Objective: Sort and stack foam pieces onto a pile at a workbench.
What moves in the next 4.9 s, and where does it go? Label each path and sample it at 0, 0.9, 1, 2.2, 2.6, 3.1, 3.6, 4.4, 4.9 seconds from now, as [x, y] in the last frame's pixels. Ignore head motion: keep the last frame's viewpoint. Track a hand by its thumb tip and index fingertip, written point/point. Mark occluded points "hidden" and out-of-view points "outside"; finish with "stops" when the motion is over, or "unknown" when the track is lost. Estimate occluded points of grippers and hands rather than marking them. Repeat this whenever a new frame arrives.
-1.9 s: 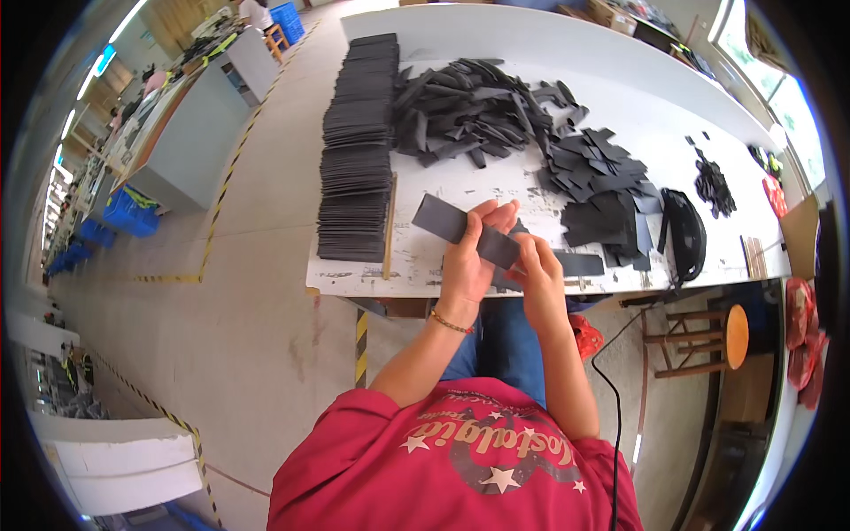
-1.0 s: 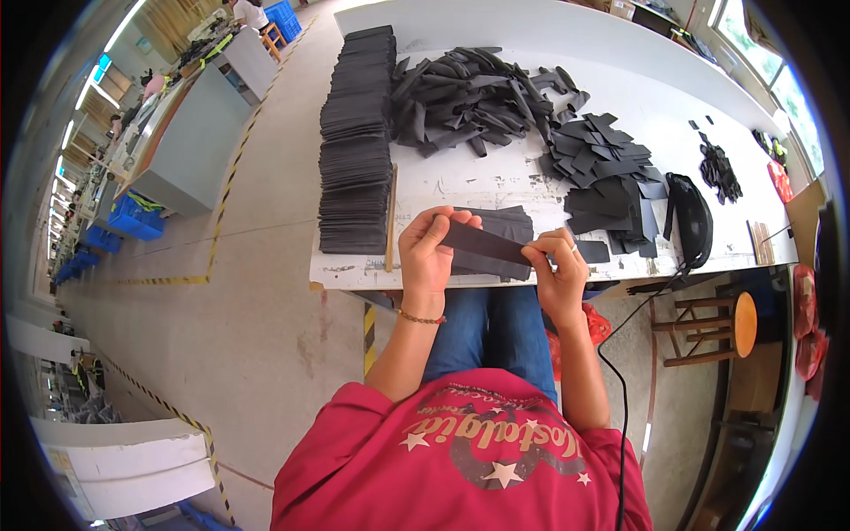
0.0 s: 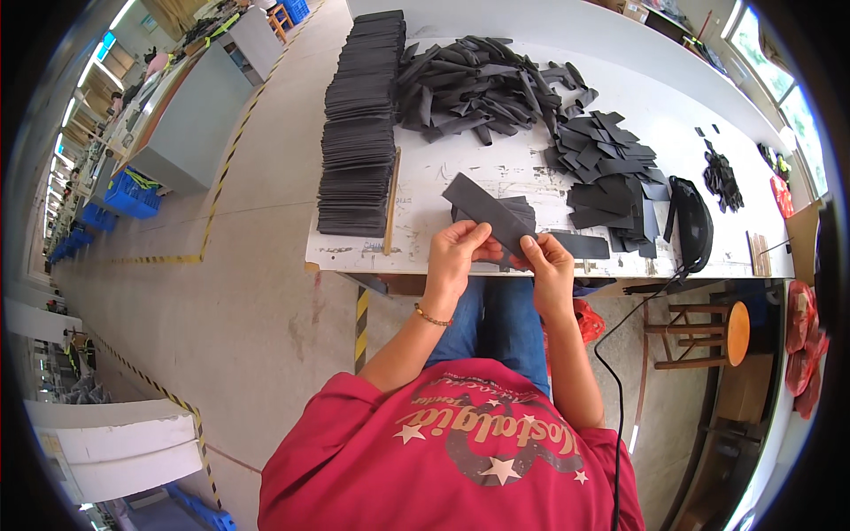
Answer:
dark gray flat filled sleeve: [490, 215] [484, 219] [481, 222] [491, 251] stops
dark gray fabric sleeve: hidden hidden hidden hidden [436, 117] [466, 146] [479, 173] [504, 192] [493, 198]
flat black rectangular foam insert: [580, 246] [580, 246] [580, 246] [576, 244] [575, 260] [573, 259] [582, 259] [539, 272] [539, 272]
left hand: [485, 223]/[491, 232] [494, 234]/[494, 248] [495, 237]/[495, 250] [412, 106]/[416, 111] [436, 112]/[431, 112] [453, 145]/[455, 130] [473, 170]/[451, 138] [510, 204]/[515, 205] [506, 210]/[518, 202]
right hand: [528, 236]/[522, 244] [522, 237]/[517, 237] [521, 237]/[517, 238] [573, 285]/[574, 252] [575, 289]/[572, 264] [569, 277]/[567, 263] [595, 227]/[583, 212] [540, 233]/[539, 226] [540, 235]/[547, 229]

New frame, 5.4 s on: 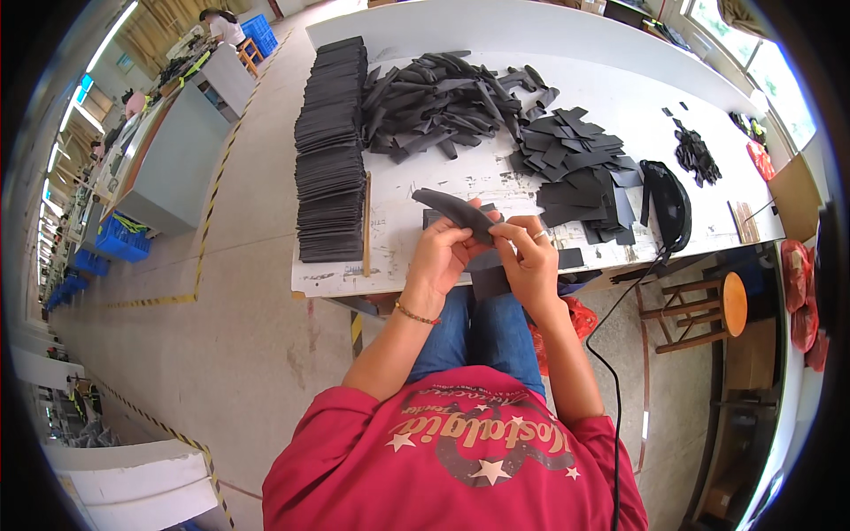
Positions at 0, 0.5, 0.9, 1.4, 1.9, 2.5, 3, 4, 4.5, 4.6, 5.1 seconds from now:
dark gray fabric sleeve: [456, 212] [441, 210] [444, 215] [443, 214] [441, 216] [440, 213] [422, 218] [432, 218] [432, 218] [430, 218] [447, 236]
flat black rectangular foam insert: [498, 281] [521, 280] [509, 262] [508, 250] [501, 255] [507, 242] [467, 254] hidden hidden hidden hidden
left hand: [464, 217]/[476, 201] [449, 209]/[459, 195] [443, 211]/[452, 205] [442, 211]/[452, 205] [440, 211]/[451, 205] [452, 217]/[449, 196] [460, 212]/[473, 214] [443, 201]/[463, 194] [439, 203]/[460, 193] [434, 201]/[456, 190] [409, 208]/[432, 199]
right hand: [501, 240]/[500, 232] [526, 236]/[537, 228] [494, 278]/[523, 268] [500, 269]/[515, 234] [496, 270]/[508, 246] [495, 248]/[502, 228] [469, 262]/[477, 243] [492, 247]/[492, 241] [484, 249]/[487, 242] [476, 245]/[483, 242] [494, 238]/[497, 241]

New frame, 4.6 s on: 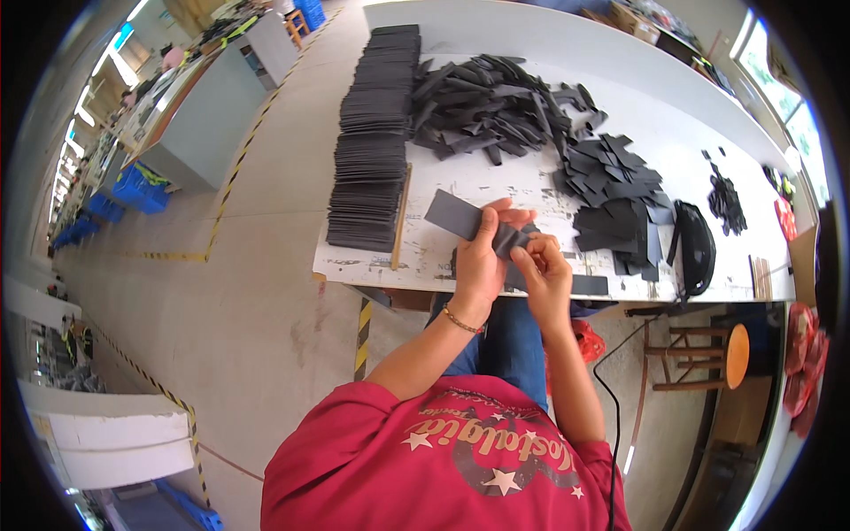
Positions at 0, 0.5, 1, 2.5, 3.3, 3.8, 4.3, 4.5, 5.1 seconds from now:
dark gray fabric sleeve: [477, 226] [492, 247] [494, 288] [501, 273] stops
dark gray fabric sleeve: hidden hidden hidden [469, 166] [480, 199] [484, 206] [495, 214] [495, 214] [481, 227]
flat black rectangular foam insert: [584, 284] [584, 284] [584, 284] [577, 259] [554, 260] [553, 257] [576, 256] [572, 258] [534, 265]
left hand: [484, 209]/[506, 201] [458, 211]/[480, 206] [465, 262]/[464, 257] [469, 172]/[474, 172] [488, 197]/[496, 196] [493, 205]/[500, 203] [505, 216]/[511, 211] [516, 223]/[516, 215] [507, 219]/[524, 220]
right hand: [516, 260]/[523, 258] [536, 257]/[538, 260] [529, 288]/[533, 290] [598, 250]/[604, 237] [534, 283]/[552, 247] [537, 274]/[548, 252] [551, 255]/[553, 249] [539, 252]/[542, 243] [523, 275]/[533, 260]

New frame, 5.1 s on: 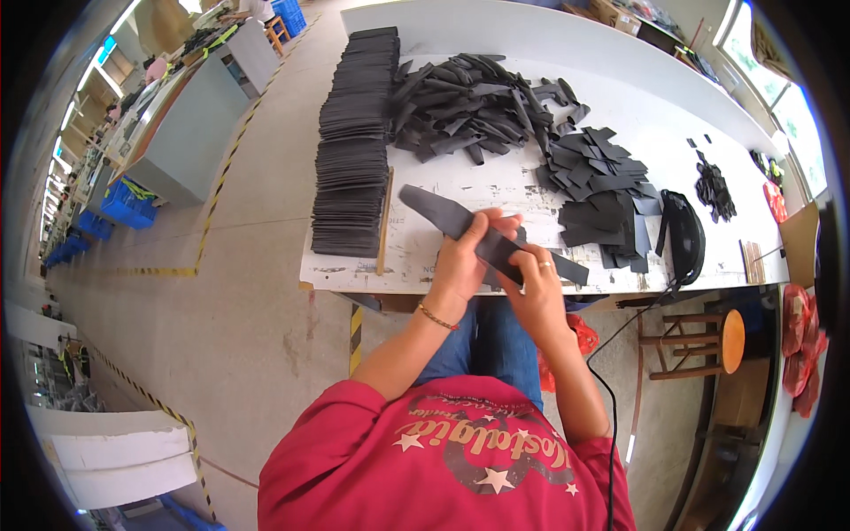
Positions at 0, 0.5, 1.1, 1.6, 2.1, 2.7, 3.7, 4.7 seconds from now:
dark gray fabric sleeve: [461, 227] [465, 224] [465, 227] [466, 231] [477, 244] [482, 228] [503, 294] [507, 281]
left hand: [487, 217]/[505, 217] [475, 204]/[494, 199] [474, 213]/[494, 205] [469, 210]/[492, 198] [443, 221]/[452, 218] [416, 206]/[425, 210] [488, 257]/[489, 258] [494, 258]/[498, 266]
right hand: [507, 272]/[516, 257] [516, 269]/[522, 262] [512, 262]/[515, 258] [515, 247]/[516, 247] [520, 255]/[525, 249] [522, 257]/[524, 250] [509, 257]/[502, 257] [522, 257]/[514, 263]

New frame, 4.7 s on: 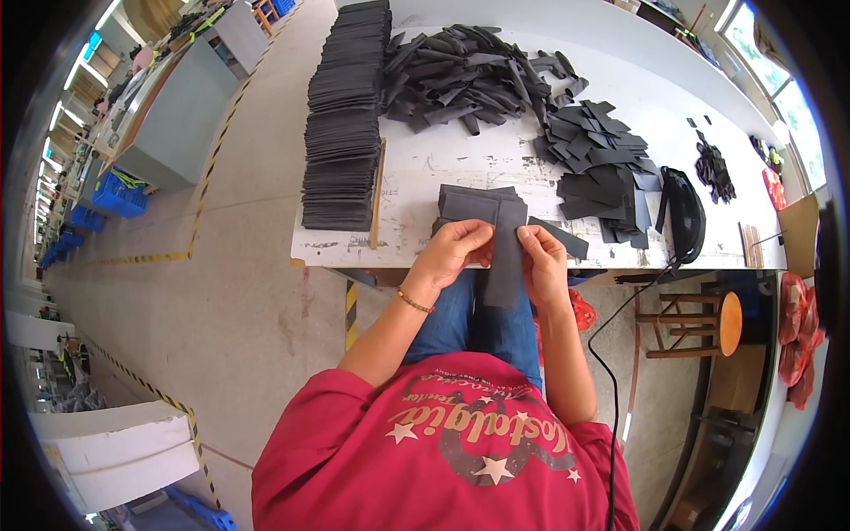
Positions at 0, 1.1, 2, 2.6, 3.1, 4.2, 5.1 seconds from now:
dark gray fabric sleeve: [506, 254] [479, 268] [490, 256] [481, 243] stops
dark gray fabric sleeve: hidden hidden hidden hidden [445, 109] [460, 159] [478, 183]
flat black rectangular foam insert: [562, 239] [562, 239] [562, 239] [558, 226] [560, 218] [558, 208] [589, 210]
left hand: [493, 230]/[497, 238] [496, 231]/[494, 236] [451, 244]/[461, 249] [444, 167]/[439, 165] [453, 119]/[448, 116] [460, 158]/[471, 158] [492, 184]/[492, 178]
right hand: [522, 230]/[513, 235] [501, 247]/[502, 242] [539, 232]/[533, 244] [542, 224]/[546, 219] [543, 276]/[552, 256] [517, 240]/[530, 212] [519, 227]/[527, 201]

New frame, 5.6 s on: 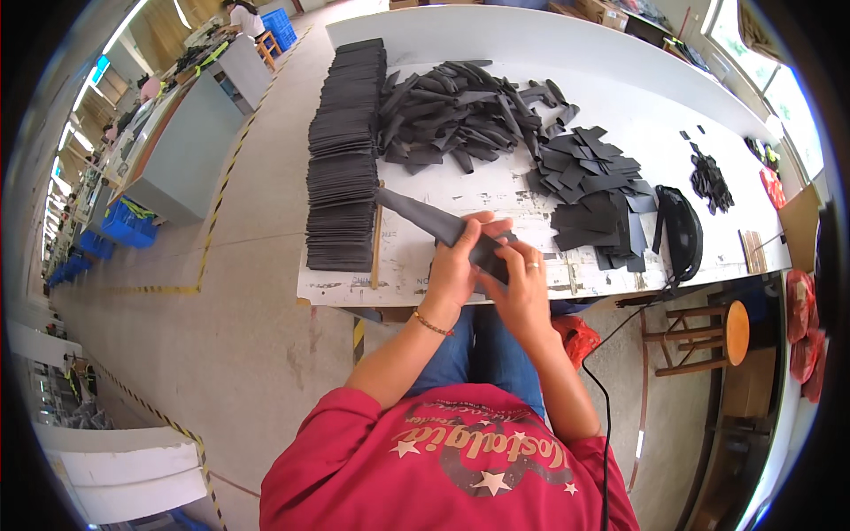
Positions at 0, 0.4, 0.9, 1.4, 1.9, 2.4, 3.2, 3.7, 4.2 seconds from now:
dark gray fabric sleeve: [441, 227] [445, 231] [460, 233] [457, 234] [454, 234] [455, 235] [463, 245] [469, 231] [520, 293]
left hand: [478, 222]/[492, 220] [472, 222]/[489, 219] [462, 215]/[483, 208] [465, 220]/[485, 213] [464, 221]/[483, 211] [457, 218]/[477, 211] [430, 213]/[439, 212] [439, 217]/[444, 221] [499, 267]/[503, 272]
right hand: [492, 270]/[502, 251] [498, 277]/[506, 262] [505, 270]/[513, 267] [501, 270]/[506, 264] [500, 265]/[500, 260] [496, 271]/[498, 262] [505, 248]/[508, 250] [496, 275]/[498, 263] [526, 254]/[514, 257]

